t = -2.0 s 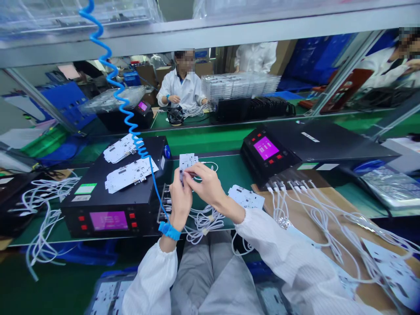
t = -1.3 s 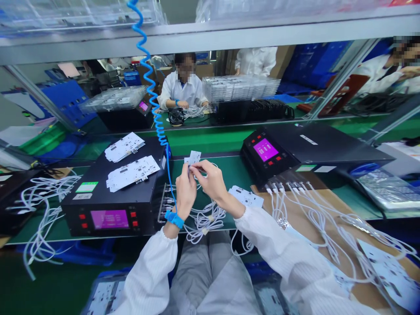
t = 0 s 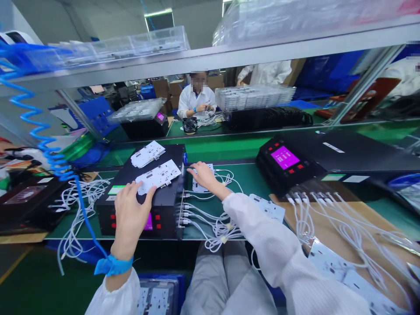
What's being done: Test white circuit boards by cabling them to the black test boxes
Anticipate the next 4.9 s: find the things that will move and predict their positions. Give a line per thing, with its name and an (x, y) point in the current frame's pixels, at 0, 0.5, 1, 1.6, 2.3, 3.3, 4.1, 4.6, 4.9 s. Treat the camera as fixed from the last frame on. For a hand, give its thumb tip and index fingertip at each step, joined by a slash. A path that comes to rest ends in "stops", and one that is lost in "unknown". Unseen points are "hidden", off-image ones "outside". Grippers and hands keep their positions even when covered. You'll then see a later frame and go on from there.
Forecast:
white circuit board: (203, 178) (214, 171) stops
white circuit board: (158, 176) (173, 176) (212, 186) (203, 191) (199, 190) stops
left hand: (154, 186)/(143, 181) (170, 191)/(162, 183) (212, 183)/(202, 175) (201, 191)/(197, 187) (199, 190)/(194, 187) (198, 189)/(192, 185) (199, 190)/(193, 185) (200, 191)/(193, 187) (199, 189)/(190, 183)
right hand: (188, 169)/(189, 169) (184, 170)/(183, 166) (224, 175)/(217, 167) (238, 199)/(232, 191) (230, 195)/(226, 189) (228, 190)/(225, 189) (229, 188)/(228, 188) (230, 192)/(224, 189) (227, 192)/(223, 189)

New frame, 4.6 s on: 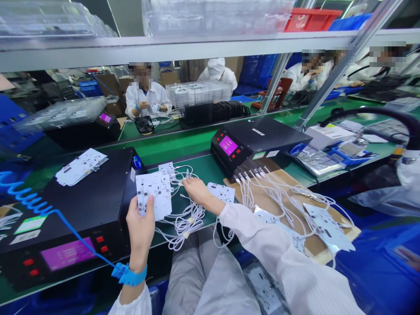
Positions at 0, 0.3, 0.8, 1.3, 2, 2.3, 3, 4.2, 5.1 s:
white circuit board: (154, 193) (152, 192) (155, 192) (156, 194) (160, 194) (159, 194) (165, 195) (163, 187) (163, 183)
left hand: (152, 195)/(147, 192) (149, 194)/(142, 189) (153, 193)/(140, 184) (154, 195)/(143, 187) (159, 194)/(148, 187) (158, 195)/(146, 187) (163, 194)/(154, 184) (168, 199)/(160, 186) (165, 194)/(165, 187)
right hand: (189, 187)/(184, 185) (181, 188)/(179, 186) (182, 185)/(181, 187) (184, 188)/(182, 189) (186, 188)/(183, 189) (188, 186)/(187, 184) (179, 185)/(177, 181) (167, 199)/(163, 198) (171, 195)/(165, 192)

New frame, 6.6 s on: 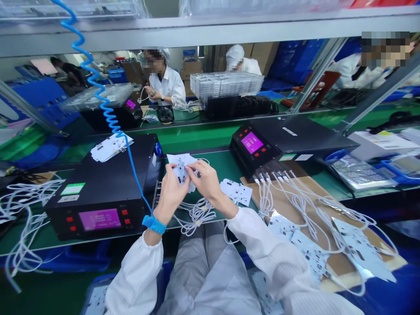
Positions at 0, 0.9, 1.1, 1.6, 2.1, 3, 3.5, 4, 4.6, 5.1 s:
white circuit board: (175, 170) (167, 172) (172, 175) (177, 181) (178, 184) (171, 182) (172, 186) (174, 190) (172, 191) (170, 190)
white test cable: hidden hidden (198, 185) (215, 190) (201, 187) (202, 193) (202, 193) (201, 199) (199, 199) (199, 189)
left hand: (189, 175)/(178, 166) (166, 178)/(163, 169) (171, 180)/(162, 160) (178, 185)/(182, 179) (180, 188)/(184, 182) (175, 181)/(149, 157) (177, 183)/(166, 162) (178, 187)/(170, 167) (177, 190)/(166, 168) (175, 188)/(169, 179)
right hand: (187, 167)/(185, 168) (196, 180)/(196, 177) (203, 189)/(200, 191) (215, 192)/(213, 190) (206, 193)/(204, 193) (204, 195)/(203, 196) (207, 193)/(203, 198) (204, 199)/(202, 205) (204, 198)/(199, 202) (207, 202)/(206, 190)

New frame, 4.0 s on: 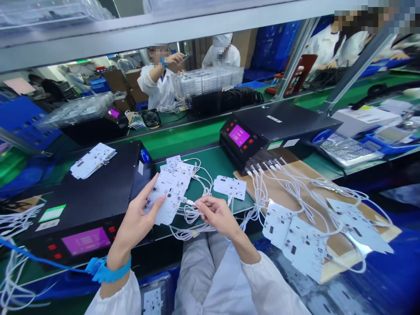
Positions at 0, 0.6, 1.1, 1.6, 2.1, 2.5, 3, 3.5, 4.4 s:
white circuit board: (165, 197) (162, 198) (159, 197) (172, 195) (174, 192) (168, 191) (161, 194) (162, 197) (178, 183)
white test cable: (192, 203) (189, 203) (187, 192) (192, 192) (192, 191) (191, 191) (190, 191) (188, 191) (196, 185)
left hand: (165, 195)/(156, 174) (164, 197)/(152, 176) (160, 196)/(155, 187) (167, 205)/(167, 197) (169, 205)/(169, 196) (164, 204)/(161, 195) (161, 202)/(156, 196) (161, 199)/(158, 194) (104, 212)/(103, 197)
right hand: (194, 202)/(194, 208) (194, 201)/(191, 206) (197, 206)/(193, 193) (169, 209)/(165, 202) (171, 208)/(164, 201) (168, 204)/(162, 199) (169, 205)/(165, 197) (191, 193)/(188, 191) (199, 185)/(195, 185)

